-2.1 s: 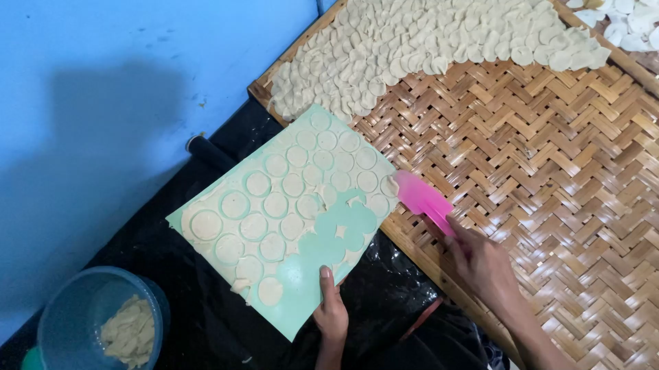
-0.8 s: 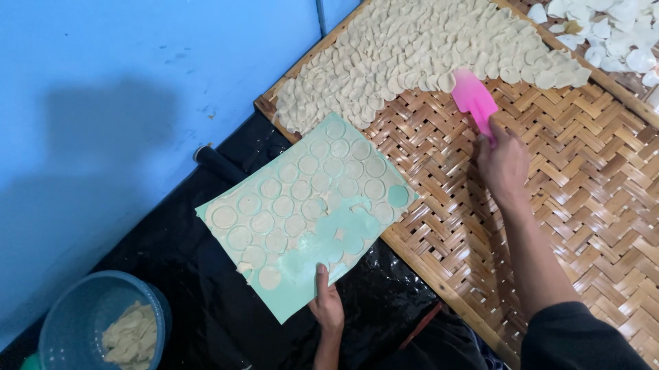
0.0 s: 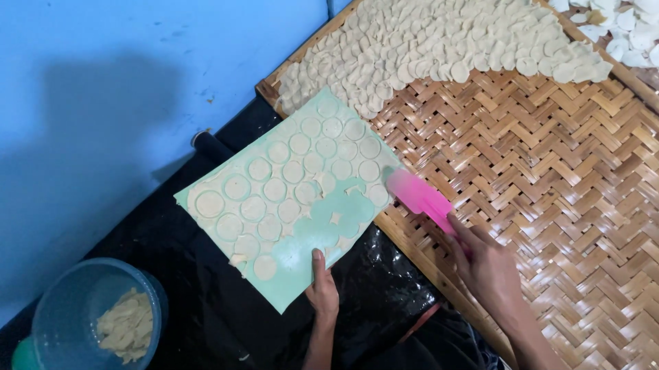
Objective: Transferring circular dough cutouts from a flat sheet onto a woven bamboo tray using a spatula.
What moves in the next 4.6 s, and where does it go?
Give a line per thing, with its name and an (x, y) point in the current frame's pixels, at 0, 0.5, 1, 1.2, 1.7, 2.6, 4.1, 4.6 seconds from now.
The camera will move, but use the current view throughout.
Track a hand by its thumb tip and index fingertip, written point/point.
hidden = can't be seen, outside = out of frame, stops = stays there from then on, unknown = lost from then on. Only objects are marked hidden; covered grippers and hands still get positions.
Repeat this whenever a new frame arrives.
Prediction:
pink spatula: (423, 199) (424, 206) (420, 201) (417, 199) (419, 208) (466, 96) (408, 180) (422, 161)
round dough cutout: (377, 194) (377, 194) (377, 194) (377, 194) (382, 196) (435, 77) stops
round dough cutout: (369, 171) (369, 171) (369, 171) (369, 171) (369, 171) (369, 171) (369, 171) (382, 147)
right hand: (449, 239)/(449, 216) (448, 243)/(448, 222) (448, 230)/(445, 217) (448, 231)/(444, 217) (454, 240)/(442, 229) (475, 134)/(482, 118) (436, 212)/(432, 197) (450, 200)/(445, 187)

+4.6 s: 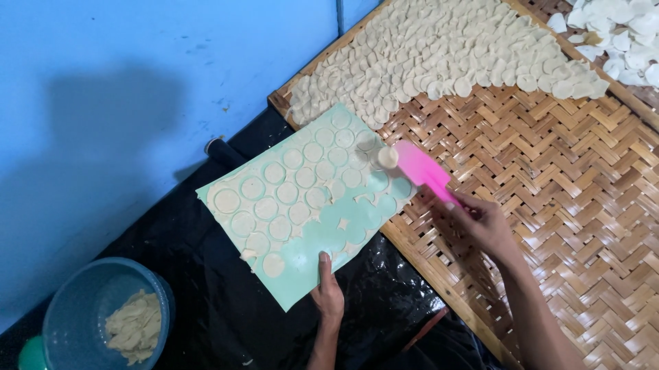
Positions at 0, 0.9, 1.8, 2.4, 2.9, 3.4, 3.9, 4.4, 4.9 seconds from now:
pink spatula: (425, 172) (464, 109) (390, 185) (393, 177) (443, 119) (445, 124) (380, 190) (424, 169) (417, 173)
round dough cutout: (351, 178) (351, 178) (351, 178) (360, 163) (414, 98) hidden hidden hidden hidden
right hand: (452, 210)/(448, 198) (473, 156)/(480, 132) (414, 216)/(411, 202) (424, 216)/(419, 202) (457, 153)/(458, 141) (465, 166)/(470, 143) (409, 220)/(405, 205) (443, 208)/(448, 187) (436, 204)/(436, 188)

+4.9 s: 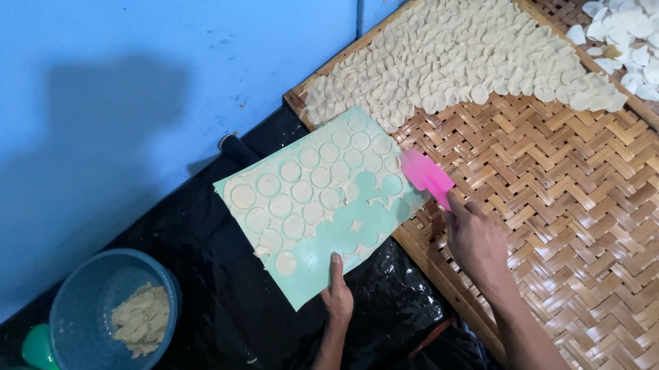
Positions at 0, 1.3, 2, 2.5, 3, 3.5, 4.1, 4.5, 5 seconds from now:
pink spatula: (430, 178) (447, 153) (440, 140) (388, 194) (385, 194) (380, 197) (385, 190) (379, 196) (387, 219)
round dough cutout: (393, 162) (418, 133) hidden hidden hidden hidden hidden hidden hidden
right hand: (448, 210)/(449, 194) (462, 192)/(461, 184) (461, 176)/(463, 156) (420, 226)/(417, 213) (415, 225)/(411, 212) (407, 226)/(405, 214) (414, 221)/(411, 209) (410, 220)/(405, 207) (425, 243)/(414, 229)

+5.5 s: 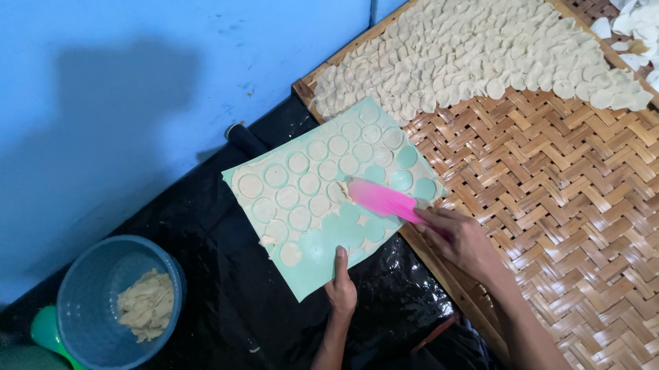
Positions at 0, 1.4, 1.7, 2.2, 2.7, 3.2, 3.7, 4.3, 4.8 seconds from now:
pink spatula: (387, 202) (394, 196) (401, 194) (392, 190) (392, 192) (455, 149) (471, 129) (402, 186) (389, 174)
round dough cutout: (357, 187) (357, 187) (357, 187) (357, 187) (360, 184) (426, 128) (443, 108) hidden hidden
right hand: (421, 226)/(416, 209) (419, 222)/(419, 211) (428, 225)/(427, 214) (420, 216)/(418, 203) (424, 219)/(423, 205) (470, 189)/(470, 182) (479, 161)/(485, 149) (432, 217)/(430, 202) (417, 203)/(414, 186)

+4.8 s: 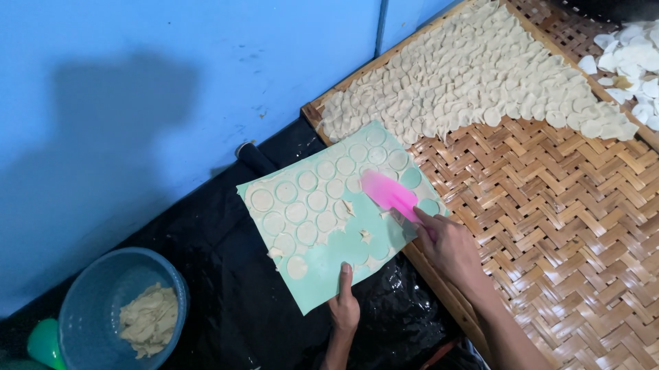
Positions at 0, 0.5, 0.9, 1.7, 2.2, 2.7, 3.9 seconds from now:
green plastic sheet: (340, 213) (341, 213) (342, 212) (340, 212) (355, 215) (356, 245) (347, 244)
pink spatula: (392, 195) (387, 194) (416, 182) (460, 150) (472, 171) (437, 204) (385, 250)
round dough cutout: (354, 183) (355, 182) (391, 162) hidden hidden hidden hidden
left hand: (347, 272)/(347, 263) (346, 270)/(344, 259) (348, 273)/(347, 263) (351, 275)/(347, 264) (341, 268)/(337, 254) (287, 234)/(300, 226) (282, 234)/(297, 225)
right hand: (419, 224)/(417, 208) (414, 223)/(413, 213) (436, 224)/(430, 212) (470, 188)/(476, 173) (482, 223)/(488, 207) (465, 247)/(467, 227) (437, 270)/(413, 252)

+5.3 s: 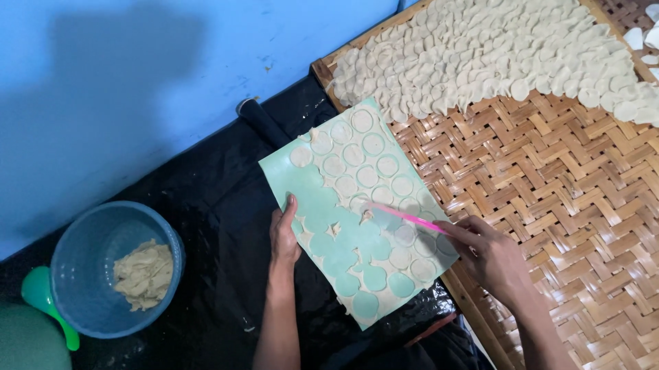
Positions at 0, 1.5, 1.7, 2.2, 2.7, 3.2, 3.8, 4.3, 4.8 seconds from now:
green plastic sheet: (357, 213) (360, 215) (360, 214) (360, 215) (360, 216) (362, 215) (339, 236) (343, 227) (344, 227)
pink spatula: (406, 217) (386, 244) (364, 258) (414, 219) (402, 211) (399, 217) (428, 151) (411, 146) (418, 153)
round dough cutout: (360, 205) (360, 205) (360, 205) (360, 205) (360, 205) (362, 209) (398, 132) (380, 130) hidden
left hand: (290, 196)/(306, 190) (291, 197)/(307, 189) (292, 196)/(307, 190) (292, 196)/(306, 190) (292, 196)/(308, 190) (294, 196)/(308, 190) (261, 223)/(275, 210) (266, 213)/(282, 202) (266, 213)/(279, 200)
right hand: (453, 246)/(438, 224) (430, 270)/(408, 240) (422, 281)/(397, 253) (445, 257)/(441, 236) (436, 248)/(432, 226) (437, 251)/(432, 233) (449, 185)/(449, 170) (432, 178)/(432, 166) (437, 194)/(439, 170)

